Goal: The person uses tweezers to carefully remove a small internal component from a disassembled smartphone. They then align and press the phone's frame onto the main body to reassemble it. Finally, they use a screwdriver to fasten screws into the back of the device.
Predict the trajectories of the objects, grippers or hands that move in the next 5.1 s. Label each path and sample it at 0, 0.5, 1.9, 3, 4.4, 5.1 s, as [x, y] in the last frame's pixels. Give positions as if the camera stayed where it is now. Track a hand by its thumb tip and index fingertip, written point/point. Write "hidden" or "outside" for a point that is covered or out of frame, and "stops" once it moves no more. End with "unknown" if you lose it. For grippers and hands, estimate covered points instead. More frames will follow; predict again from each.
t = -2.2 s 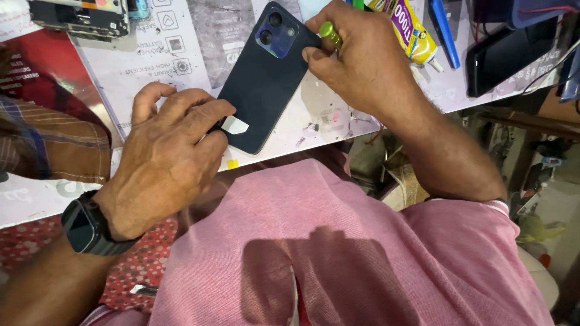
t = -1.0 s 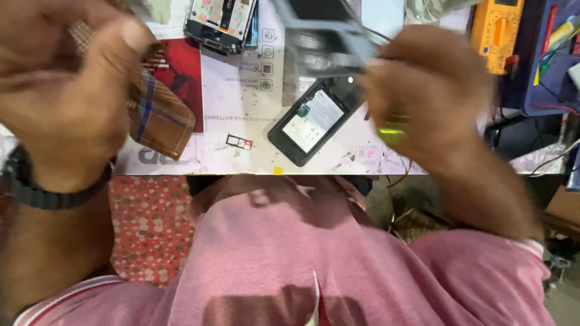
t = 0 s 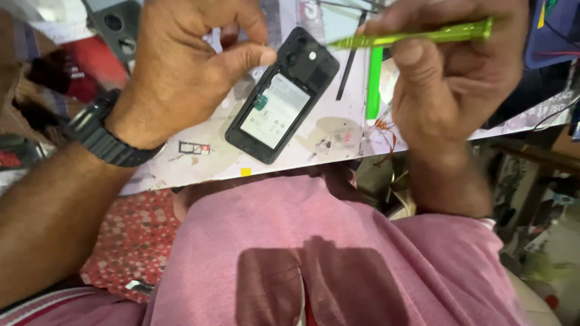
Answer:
green precision screwdriver: [412, 37] [352, 47] [346, 46] [333, 33] [296, 4] [313, 7]
left hand: [273, 56]/[255, 51] [285, 61]/[266, 51] [279, 60]/[261, 45] [275, 105]/[269, 62] [280, 123]/[262, 52] [280, 124]/[262, 53]
right hand: [404, 48]/[429, 19] [364, 53]/[403, 21] [354, 51]/[391, 21] [331, 40]/[358, 4] [306, 4]/outside [314, 6]/outside

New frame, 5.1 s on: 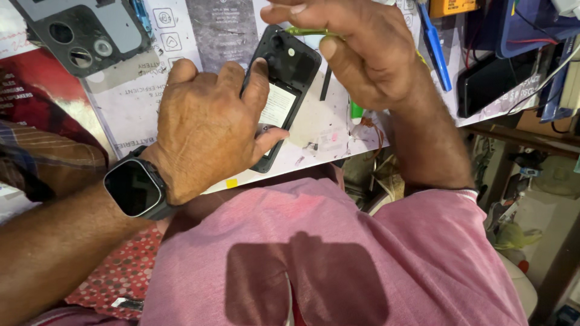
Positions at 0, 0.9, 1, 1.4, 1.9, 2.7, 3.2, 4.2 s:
green precision screwdriver: [322, 33] [316, 37] [298, 41] [304, 37] [324, 25] [314, 25] [318, 24] [318, 29]
left hand: [281, 140]/[257, 66] [274, 148]/[259, 75] [273, 148]/[259, 76] [274, 150]/[259, 76] [274, 146]/[261, 70] [274, 142]/[256, 66] [274, 144]/[258, 68] [272, 146]/[256, 69]
right hand: [322, 28]/[305, 19] [313, 43]/[300, 25] [311, 39]/[301, 27] [318, 30]/[304, 26] [310, 30]/[314, 3] [309, 27]/outside [308, 20]/[307, 1] [300, 22]/[304, 5]

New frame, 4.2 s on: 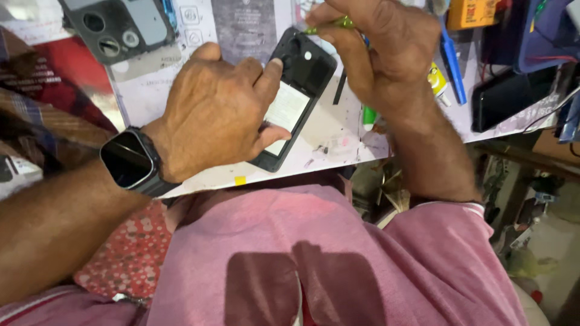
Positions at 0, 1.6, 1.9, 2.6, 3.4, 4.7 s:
green precision screwdriver: [337, 24] [300, 34] [278, 50] [302, 34] [305, 31] [355, 43]
right hand: [320, 17]/outside [286, 39]/[297, 22] [258, 48]/[270, 21] [331, 10]/[307, 13] [338, 7]/[316, 6] [358, 41]/outside

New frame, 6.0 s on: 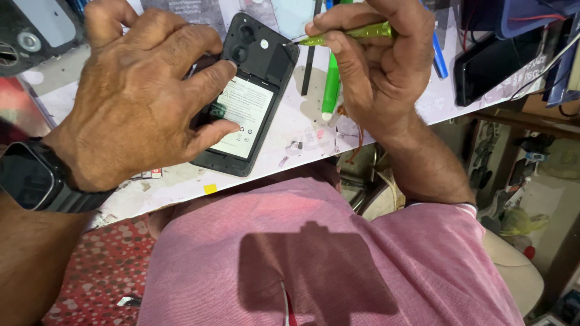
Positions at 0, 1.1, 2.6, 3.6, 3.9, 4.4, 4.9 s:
green precision screwdriver: [343, 35] [328, 47] [301, 34] [310, 25] [261, 131] [137, 192] [176, 173]
left hand: [233, 134]/[228, 73] [235, 134]/[229, 74] [219, 122]/[201, 59] [222, 123]/[210, 61] [192, 72]/[178, 39] [155, 22]/[140, 18] [139, 1]/[118, 2]
right hand: [333, 36]/outside [309, 55]/[329, 11] [289, 31]/outside [291, 24]/[297, 6] [233, 129]/[228, 97] [87, 195]/[61, 163] [150, 173]/[133, 160]

